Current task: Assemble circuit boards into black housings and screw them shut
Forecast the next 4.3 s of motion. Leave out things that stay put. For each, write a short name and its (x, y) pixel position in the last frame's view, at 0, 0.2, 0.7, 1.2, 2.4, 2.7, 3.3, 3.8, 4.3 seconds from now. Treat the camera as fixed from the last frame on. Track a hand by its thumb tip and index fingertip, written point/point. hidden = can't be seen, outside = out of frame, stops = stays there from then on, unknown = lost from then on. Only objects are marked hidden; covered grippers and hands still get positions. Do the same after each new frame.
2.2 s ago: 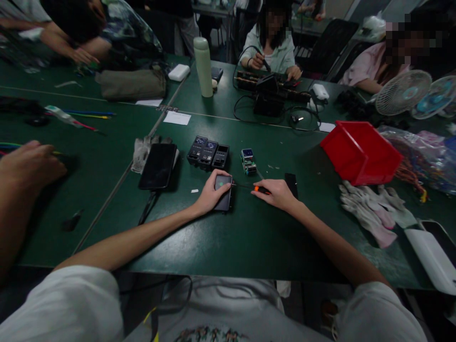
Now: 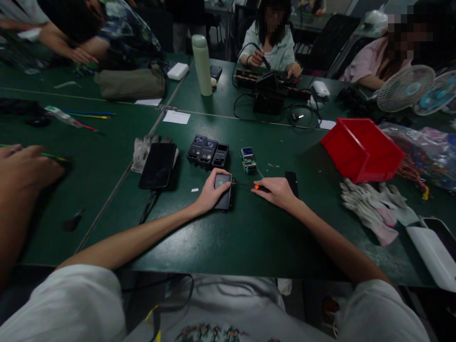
right hand: (255, 192)/(254, 186) (256, 192)/(254, 187) (273, 169)/(268, 173) (266, 174)/(266, 175) (268, 172)/(267, 175) (266, 172)/(266, 176) (267, 176)/(269, 170) stops

